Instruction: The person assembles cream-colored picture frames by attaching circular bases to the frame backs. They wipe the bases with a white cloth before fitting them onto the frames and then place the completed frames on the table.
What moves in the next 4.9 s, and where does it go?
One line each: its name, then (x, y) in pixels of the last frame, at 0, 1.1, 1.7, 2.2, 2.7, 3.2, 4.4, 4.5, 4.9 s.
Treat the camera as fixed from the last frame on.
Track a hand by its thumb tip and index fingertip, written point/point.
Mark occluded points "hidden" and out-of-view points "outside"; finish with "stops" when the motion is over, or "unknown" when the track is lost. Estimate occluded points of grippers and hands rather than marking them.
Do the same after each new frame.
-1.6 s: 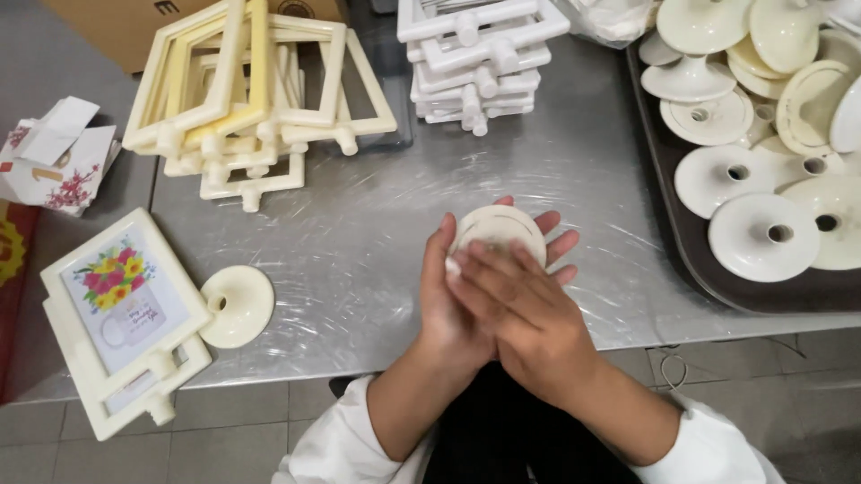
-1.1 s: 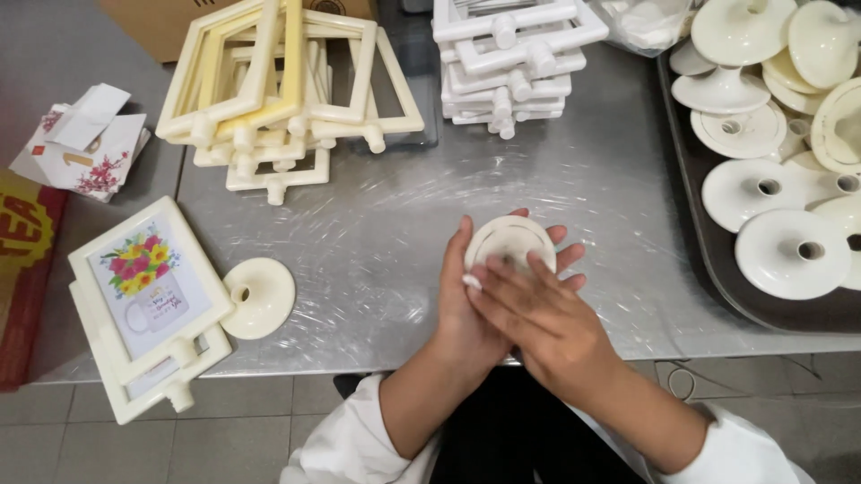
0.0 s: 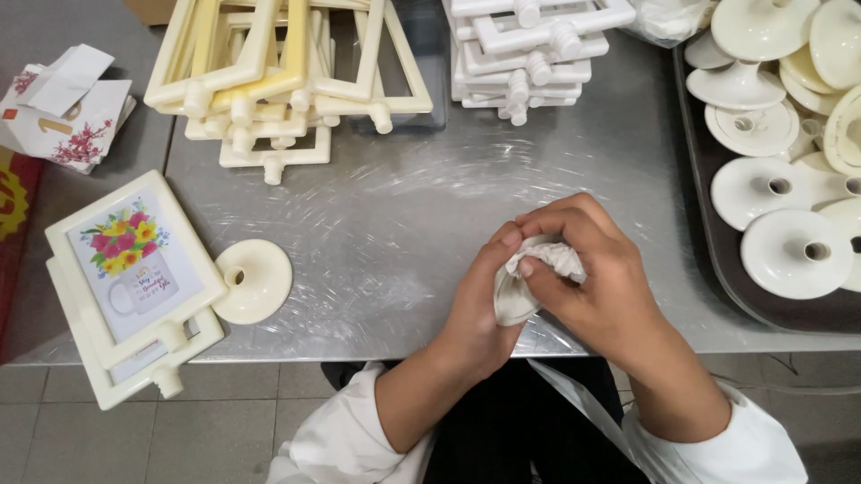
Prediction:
cream round base: (515, 289) (520, 271) (523, 257) (533, 268) (532, 265) (539, 246) (525, 269) stops
white wiping cloth: (549, 259) (563, 240) (542, 255) (547, 257) (558, 260) (562, 260) (568, 243) (569, 244) (571, 261)
left hand: (518, 236)/(530, 247) (512, 236)/(535, 230) (531, 279)/(539, 216) (531, 291)/(546, 224) (519, 277)/(542, 223) (515, 262)/(539, 217) (488, 238)/(540, 208) (487, 238)/(538, 208) (482, 240)/(529, 201)
right hand: (523, 260)/(524, 236) (552, 231)/(531, 212) (536, 237)/(517, 200) (556, 242)/(531, 223) (566, 240)/(538, 215) (534, 249)/(538, 200) (562, 236)/(540, 230) (570, 241)/(540, 230) (574, 246)/(534, 231)

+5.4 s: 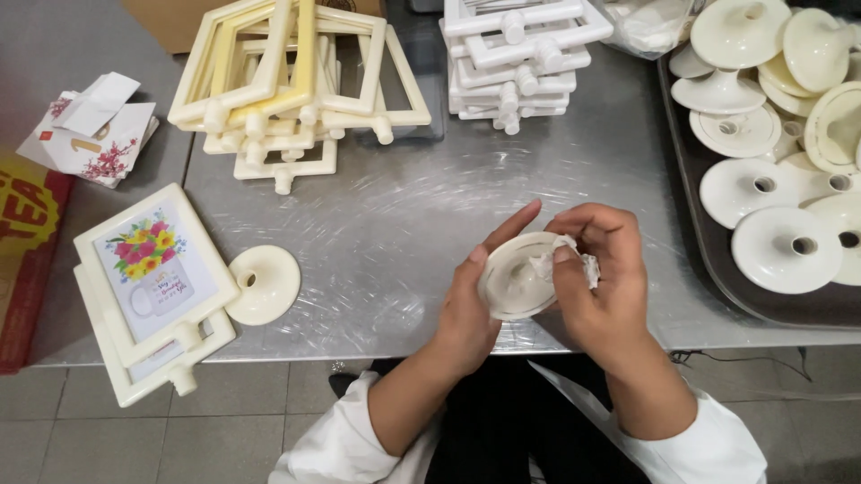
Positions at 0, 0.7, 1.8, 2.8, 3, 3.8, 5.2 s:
cream round base: (522, 276) (525, 278) (514, 291) (478, 249) (503, 265) (341, 327) (478, 251)
white wiping cloth: (570, 261) (571, 268) (526, 261) (471, 271) (510, 248) hidden (637, 228)
cream frame with flower mug picture: (156, 272) (156, 272) (156, 272) (156, 272) (156, 272) (156, 272) (302, 210)
left hand: (480, 246)/(530, 207) (495, 235)/(543, 232) (491, 234)/(539, 226) (444, 218)/(521, 209) (461, 230)/(518, 219) (216, 378)/(194, 305) (178, 245)/(191, 222)
right hand: (562, 248)/(569, 216) (569, 252)/(574, 224) (511, 259)/(503, 240) (463, 281)/(466, 208) (521, 245)/(508, 195) (365, 326)/(325, 332) (495, 243)/(472, 191)

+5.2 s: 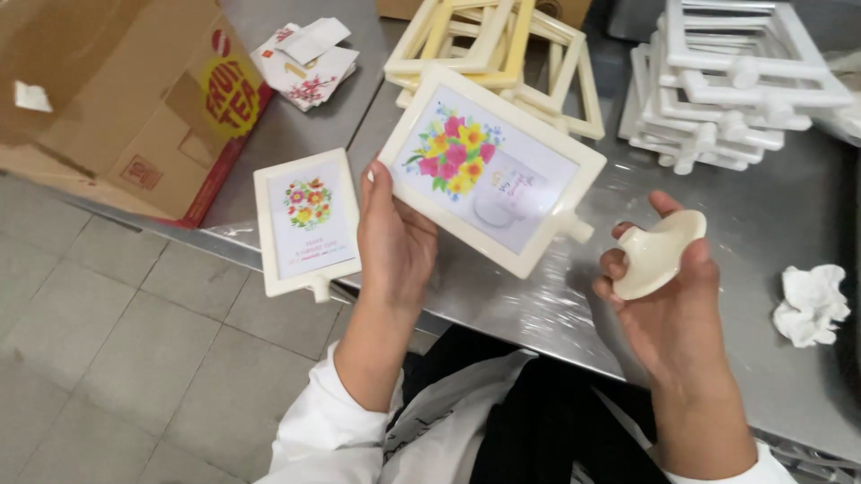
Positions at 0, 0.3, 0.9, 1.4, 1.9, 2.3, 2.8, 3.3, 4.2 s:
cream round base: (658, 254) (684, 276) (716, 276) (727, 284) (716, 268) (720, 273) (725, 272) (701, 286) (695, 286)
cream frame with flower mug picture: (484, 171) (534, 175) (584, 190) (600, 191) (590, 186) (577, 193) (573, 191) (579, 192) (578, 196)
left hand: (377, 166)/(390, 151) (410, 180)/(422, 154) (468, 199)/(470, 174) (478, 206)/(479, 181) (480, 198)/(481, 175) (468, 193)/(473, 172) (463, 192)/(471, 169) (469, 196)/(472, 176) (467, 197)/(475, 175)
right hand: (702, 247)/(659, 200) (712, 278)/(685, 208) (808, 269)/(712, 222) (734, 294)/(713, 240) (699, 297)/(735, 222) (721, 323)/(751, 215) (666, 308)/(744, 256) (815, 279)/(672, 253) (720, 304)/(703, 231)

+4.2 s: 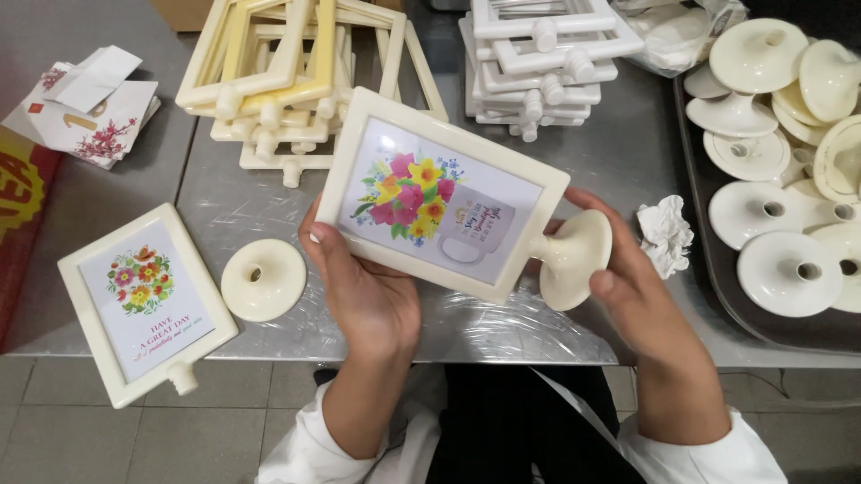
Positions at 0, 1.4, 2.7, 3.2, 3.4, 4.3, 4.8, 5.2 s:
cream round base: (574, 258) (550, 260) (481, 245) (533, 250) (551, 251) (548, 258) (557, 259) (552, 252)
cream frame with flower mug picture: (441, 195) (476, 143) (514, 173) (423, 181) (426, 191) (421, 216) (431, 218) (419, 216)
left hand: (314, 235)/(326, 201) (305, 219)/(339, 122) (471, 213)/(449, 111) (294, 181)/(339, 126) (290, 194)/(314, 144) (314, 217)/(322, 180) (338, 214)/(346, 187) (322, 214)/(331, 188)
right hand: (595, 277)/(571, 195) (589, 252)/(515, 234) (527, 249)/(544, 190) (567, 244)/(533, 193) (543, 258)/(556, 193) (576, 235)/(549, 202) (530, 312)/(551, 256) (535, 304)/(561, 210)

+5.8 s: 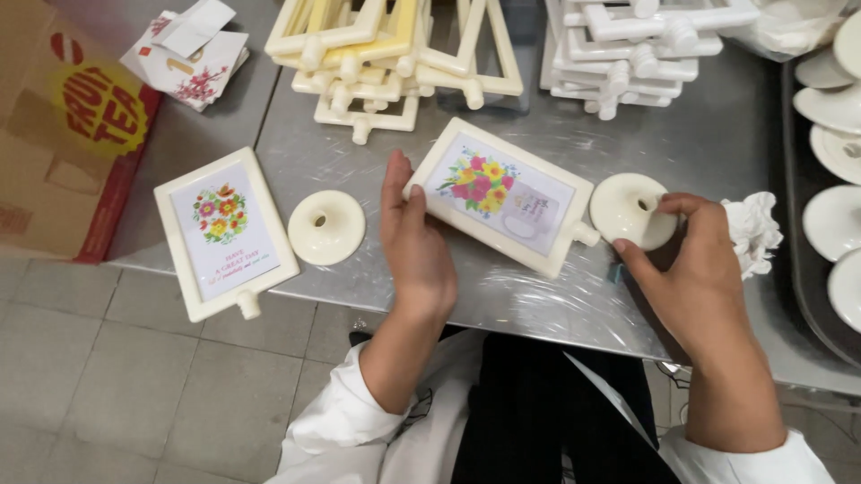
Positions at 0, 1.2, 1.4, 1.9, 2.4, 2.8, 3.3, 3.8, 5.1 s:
cream frame with flower mug picture: (499, 196) (516, 232) stops
cream frame with Have a Great Day card: (226, 233) (234, 266) (201, 260) (381, 123) (515, 90) (508, 70) (469, 82) (483, 104) (483, 118)
cream round base: (326, 227) (332, 240) (345, 241) (501, 239) (625, 210) (664, 188) (629, 180) (633, 196) (611, 220)
left hand: (418, 190)/(394, 158) (202, 313)/(214, 297) (188, 326)/(195, 307) (364, 223)/(360, 196) (484, 188)/(480, 169) (510, 198)/(485, 181) (493, 201)/(461, 175) (487, 201)/(468, 179) (478, 198)/(465, 188)
right hand: (624, 244)/(668, 205) (337, 273)/(320, 236) (344, 273)/(335, 241) (519, 224)/(523, 192) (638, 188)/(593, 172) (640, 196)/(681, 173) (591, 246)/(703, 167) (600, 262)/(684, 161) (670, 190)/(590, 191)

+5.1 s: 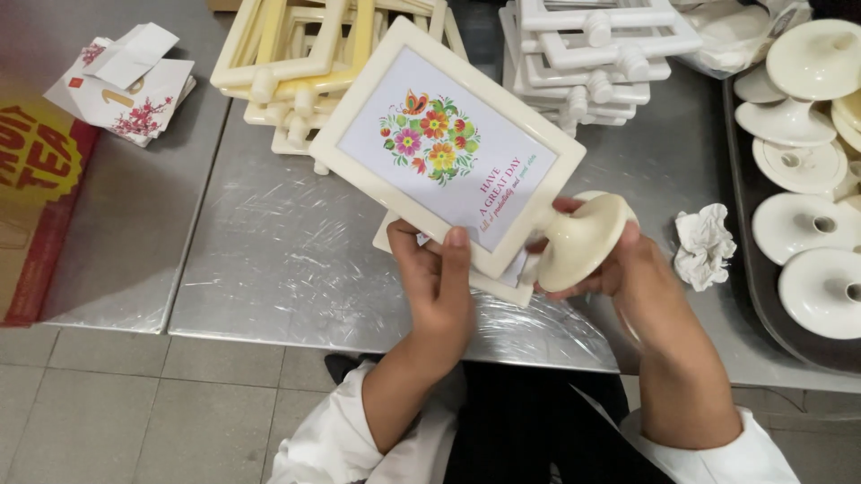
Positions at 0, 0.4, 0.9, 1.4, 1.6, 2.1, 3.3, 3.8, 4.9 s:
cream frame with Have a Great Day card: (448, 148) (446, 139) (459, 132) (488, 164) (512, 196) (490, 197) (470, 195) (475, 200) (451, 231)
cream round base: (581, 242) (587, 238) (592, 240) (639, 227) (669, 218) (651, 217) (637, 216) (636, 232) (608, 217)
left hand: (449, 229)/(435, 218) (456, 235)/(437, 219) (469, 245)/(445, 220) (450, 263)/(416, 195) (382, 225)/(401, 193) (395, 197)/(411, 211) (373, 194)/(387, 215) (381, 174)/(393, 203) (389, 190)/(374, 181)
right hand: (634, 210)/(558, 210) (548, 291)/(626, 167) (615, 261)/(604, 178) (689, 223)/(614, 168) (710, 212)/(642, 154) (666, 238)/(642, 142) (635, 326)/(662, 155) (601, 268)/(613, 248) (582, 252)/(635, 229)

